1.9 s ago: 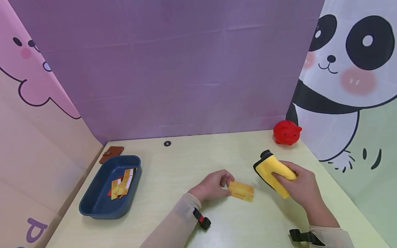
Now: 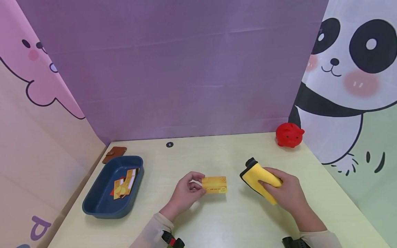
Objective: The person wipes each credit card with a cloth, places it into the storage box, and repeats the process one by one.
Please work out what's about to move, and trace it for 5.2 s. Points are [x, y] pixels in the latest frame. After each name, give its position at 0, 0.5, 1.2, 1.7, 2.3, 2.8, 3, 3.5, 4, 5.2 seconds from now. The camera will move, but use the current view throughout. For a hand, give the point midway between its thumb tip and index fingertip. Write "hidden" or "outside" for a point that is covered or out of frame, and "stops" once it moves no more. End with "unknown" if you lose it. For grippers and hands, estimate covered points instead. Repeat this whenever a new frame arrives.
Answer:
yellow cloth with black trim: [260, 179] [250, 177] [234, 174] [229, 178] [228, 178] [222, 183] [229, 177] [236, 172] [222, 186] [223, 187]
right hand: [265, 173] [257, 172] [242, 172] [239, 177] [239, 178] [233, 182] [239, 177] [244, 172] [230, 186] [229, 186]

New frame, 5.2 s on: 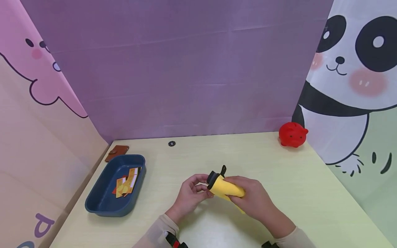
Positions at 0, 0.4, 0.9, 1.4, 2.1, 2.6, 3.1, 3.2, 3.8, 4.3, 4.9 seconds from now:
yellow cloth with black trim: [225, 187] [226, 186] [239, 176] [241, 174] [242, 173] [242, 173] [239, 174] [236, 176] [226, 186] stops
right hand: [231, 186] [232, 185] [246, 175] [249, 172] [250, 171] [249, 171] [246, 173] [243, 176] [233, 185] stops

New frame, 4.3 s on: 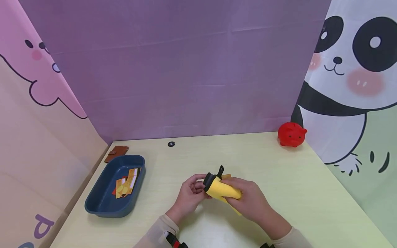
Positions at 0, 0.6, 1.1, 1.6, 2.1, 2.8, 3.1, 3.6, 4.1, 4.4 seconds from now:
gold credit card: hidden hidden [214, 184] [215, 180] [210, 173] [187, 160] [172, 156] [140, 152] [122, 161] [126, 173]
yellow cloth with black trim: [222, 189] [223, 187] [233, 180] [241, 174] [251, 170] [265, 167] [273, 167] [285, 166] stops
left hand: [217, 182] [217, 182] [216, 181] [213, 179] [207, 173] [185, 161] [171, 158] [141, 156] [125, 164] [129, 172]
right hand: [229, 187] [230, 186] [241, 176] [250, 170] [259, 165] [272, 162] [281, 161] [293, 159] stops

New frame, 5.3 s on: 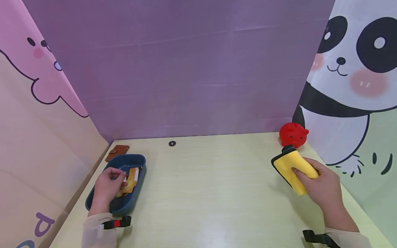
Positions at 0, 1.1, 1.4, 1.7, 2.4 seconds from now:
yellow cloth with black trim: [294, 168] [305, 174] [310, 175] [300, 178] [300, 180]
left hand: [135, 171] [146, 165] [147, 165] [148, 165] [151, 165]
right hand: [302, 162] [313, 170] [317, 172] [307, 176] [303, 177]

